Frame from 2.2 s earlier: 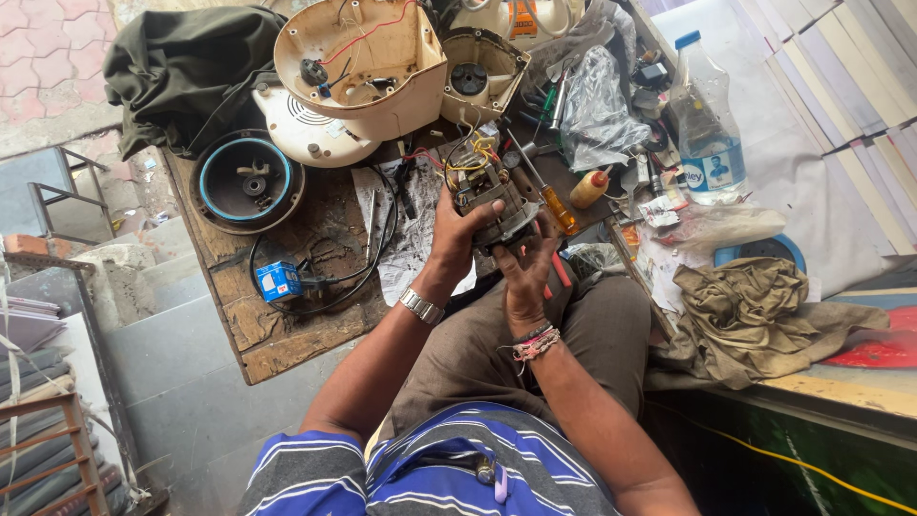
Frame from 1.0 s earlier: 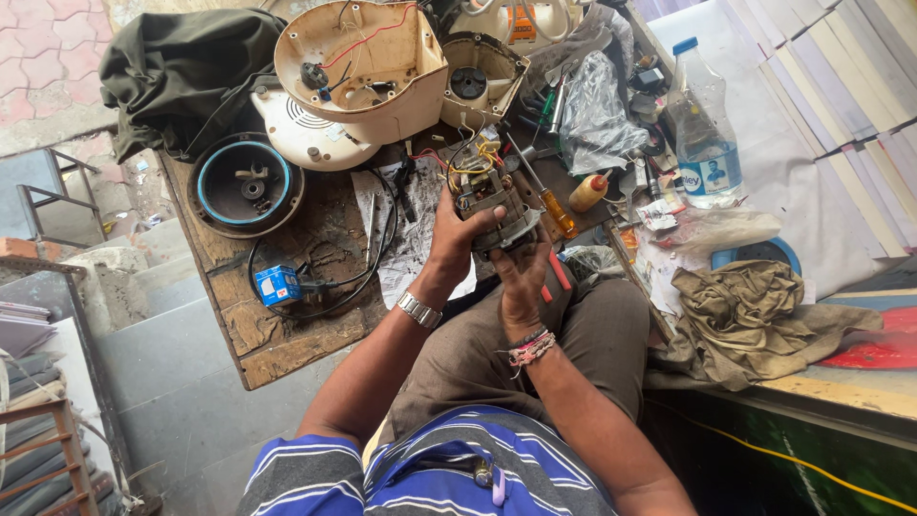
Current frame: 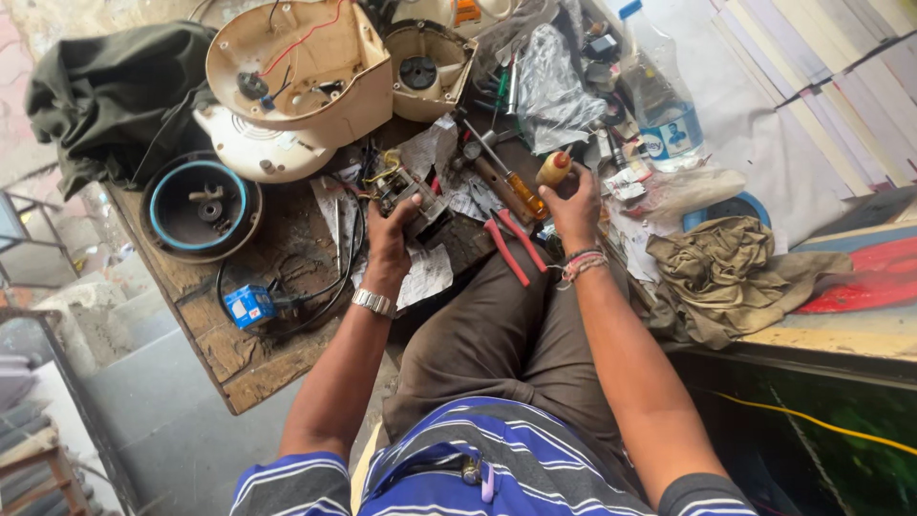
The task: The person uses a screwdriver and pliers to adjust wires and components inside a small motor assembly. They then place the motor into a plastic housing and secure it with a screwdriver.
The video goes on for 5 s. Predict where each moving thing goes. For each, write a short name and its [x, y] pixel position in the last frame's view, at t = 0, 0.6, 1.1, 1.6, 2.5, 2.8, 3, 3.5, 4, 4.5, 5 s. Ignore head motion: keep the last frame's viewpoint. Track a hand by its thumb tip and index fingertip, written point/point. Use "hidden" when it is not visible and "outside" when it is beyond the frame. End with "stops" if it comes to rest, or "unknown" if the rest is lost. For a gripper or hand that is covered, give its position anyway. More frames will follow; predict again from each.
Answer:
small electric motor with yellow wires: [405, 195] [402, 199] [401, 198] [403, 198] [404, 199] [409, 198] [417, 205] [420, 213] [411, 209] stops
small oil bottle with red cap: [555, 171] [522, 198] [476, 224] [464, 219] [565, 170] [551, 179] stops
left hand: [414, 198]/[395, 183] [395, 179]/[406, 183] [372, 169]/[405, 175] [375, 169]/[407, 178] [384, 171]/[410, 179] [398, 183]/[408, 186] [409, 194]/[406, 197] [418, 212]/[398, 200] stops
right hand: [546, 187]/[574, 166] [514, 220]/[538, 187] [479, 241]/[491, 207] [469, 235]/[473, 200] [555, 185]/[584, 164] [543, 200]/[570, 179] [472, 235]/[499, 213] [431, 244]/[470, 210] [432, 237]/[466, 209] [438, 232]/[466, 213] [439, 230]/[468, 212]

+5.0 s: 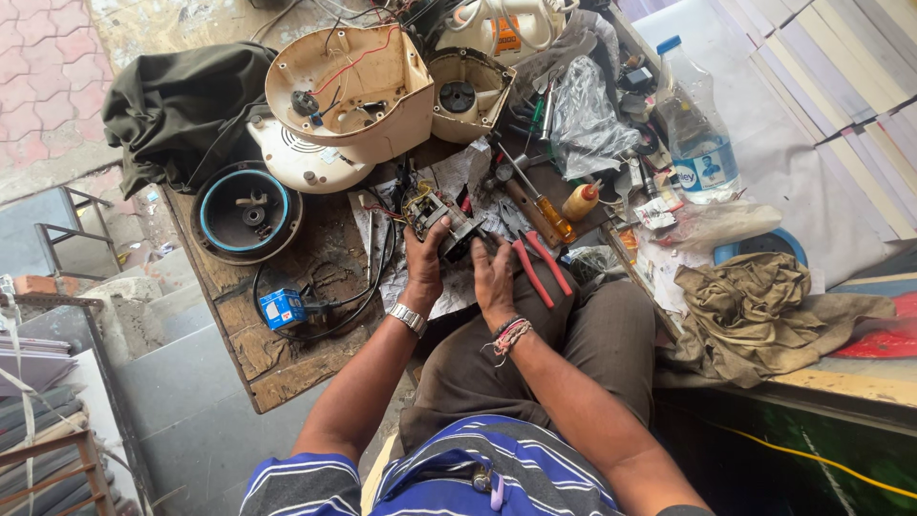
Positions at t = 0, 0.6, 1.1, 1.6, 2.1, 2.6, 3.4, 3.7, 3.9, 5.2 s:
left hand: [444, 224]/[424, 218] [445, 225]/[427, 215] [446, 224]/[428, 219] [445, 224]/[429, 217] [448, 224]/[431, 216] [460, 231]/[433, 211] stops
right hand: [467, 246]/[496, 231] [465, 250]/[496, 231] [464, 253]/[495, 232] [466, 250]/[496, 232] [471, 247]/[499, 234] [476, 255]/[493, 239] [481, 258]/[488, 243] [480, 259]/[495, 241] [481, 260]/[502, 240] [523, 283]/[533, 255]

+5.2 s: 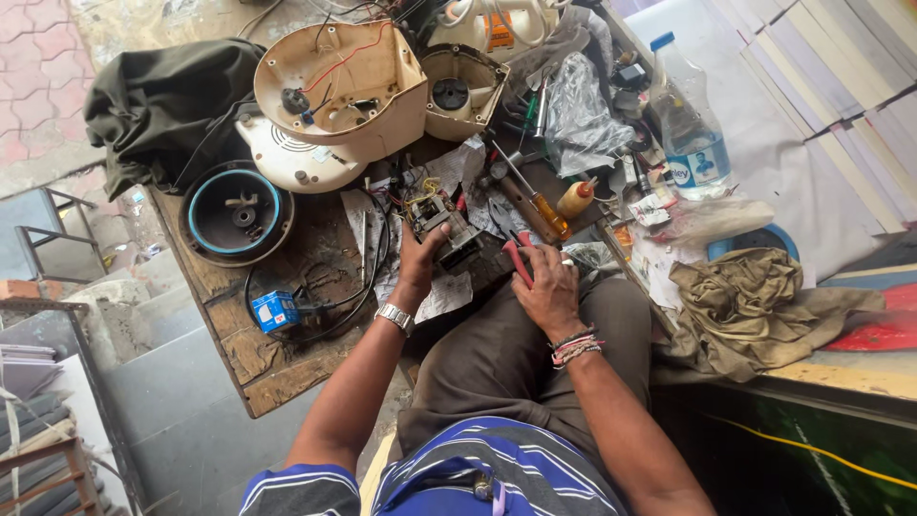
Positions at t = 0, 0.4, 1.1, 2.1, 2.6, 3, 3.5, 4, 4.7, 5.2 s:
small electric motor with yellow wires: [437, 222] [432, 213] [437, 216] [305, 248] [322, 206] [410, 171] [434, 190] [436, 208] [431, 219] [434, 215]
red-handled pliers: [517, 254] [531, 185] [519, 202] stops
small cream plastic motor housing: [460, 92] [460, 92] [461, 82] [458, 197] [441, 222] stops
left hand: [444, 225]/[421, 203] [443, 225]/[423, 203] [445, 229]/[425, 201] [303, 270]/[304, 230] [340, 226]/[292, 174] [440, 200]/[363, 130] [462, 222]/[391, 147] [457, 251]/[396, 169] [455, 258]/[394, 184] [452, 254]/[399, 179]
right hand: [516, 276]/[525, 247] [522, 212]/[531, 187] [479, 126]/[481, 102] [494, 247]/[499, 228] [496, 241]/[490, 221] [501, 275]/[509, 251] [502, 285]/[508, 265] [482, 275]/[482, 249] [474, 270]/[474, 243] [474, 272]/[474, 242]

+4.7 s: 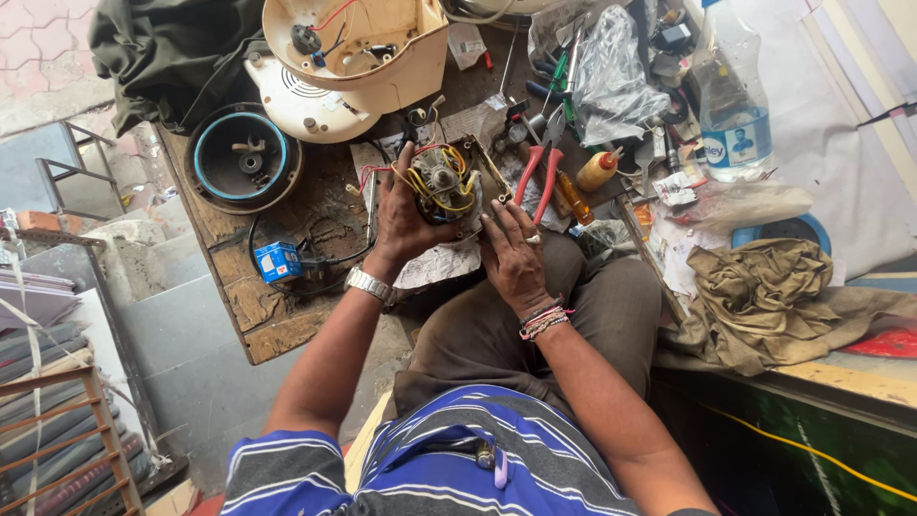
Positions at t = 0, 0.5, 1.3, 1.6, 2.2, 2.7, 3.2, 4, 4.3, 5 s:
small electric motor with yellow wires: [443, 185] [445, 182] [450, 168] stops
large cream plastic housing with red wire: [355, 40] [355, 40] [355, 40] [355, 40] [355, 40] [355, 40] [358, 37] [397, 60] [396, 56] [405, 49]
left hand: [465, 227]/[406, 143] [462, 223]/[411, 139] [417, 236]/[383, 200] [447, 238]/[411, 190] [444, 230]/[419, 190] [432, 216]/[409, 178] [371, 124]/[342, 92] [389, 151]/[373, 132] [390, 154]/[371, 121] [422, 208]/[414, 188]

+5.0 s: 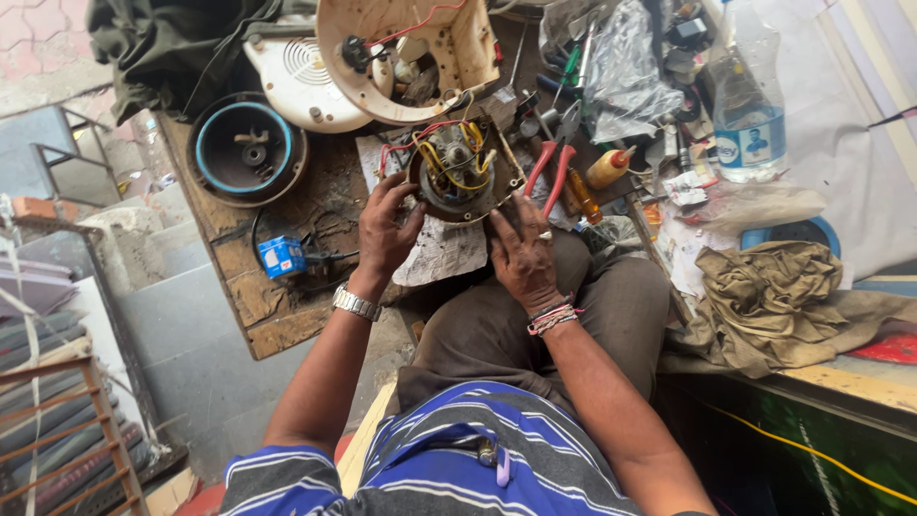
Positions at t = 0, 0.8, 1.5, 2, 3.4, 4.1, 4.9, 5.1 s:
large cream plastic housing with red wire: [408, 47] [408, 47] [408, 47] [402, 40] outside [402, 29] [409, 38] [437, 22]
left hand: [423, 208]/[415, 187] [422, 198]/[420, 184] [425, 202]/[414, 170] [361, 96]/[362, 95] [345, 129]/[303, 75] [353, 164]/[293, 104] [350, 129]/[253, 32] [370, 110]/outside
right hand: [498, 240]/[495, 208] [497, 241]/[485, 212] [496, 240]/[486, 210] [496, 237]/[486, 209] [497, 238]/[486, 206] [498, 237]/[489, 207] [525, 117]/[530, 77] [534, 90]/[533, 80]

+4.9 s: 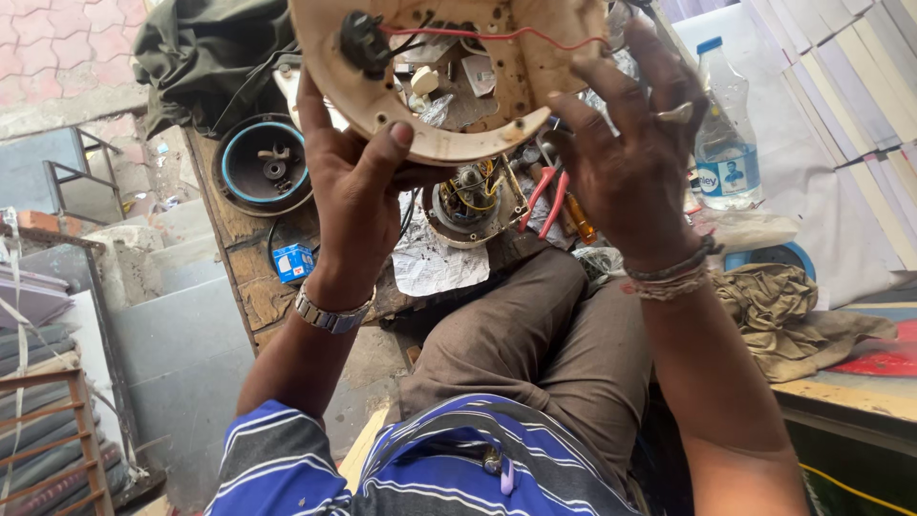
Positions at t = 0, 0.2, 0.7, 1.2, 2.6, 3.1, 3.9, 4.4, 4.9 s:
large cream plastic housing with red wire: [451, 57] [475, 47] [468, 18] [413, 25] [512, 103] [504, 163] [474, 169] [478, 160] [484, 154]
black power cord with blue plug: [294, 262] [294, 262] [294, 262] [313, 259] [333, 235] stops
left hand: [398, 125]/[319, 42] [422, 107]/[331, 8] [403, 219]/[380, 196] [385, 213]/[373, 212] [427, 146]/[440, 126] [424, 192]/[428, 180] [404, 188]/[413, 186] [401, 157]/[429, 154] [415, 146]/[439, 144]
right hand: [545, 133]/[552, 97] [555, 110]/[555, 101] [585, 25]/[563, 11] [570, 10]/[552, 5] [577, 164]/[577, 161] [565, 231]/[551, 224] [545, 230]/[528, 225] [545, 223]/[528, 218] [548, 224]/[538, 213]

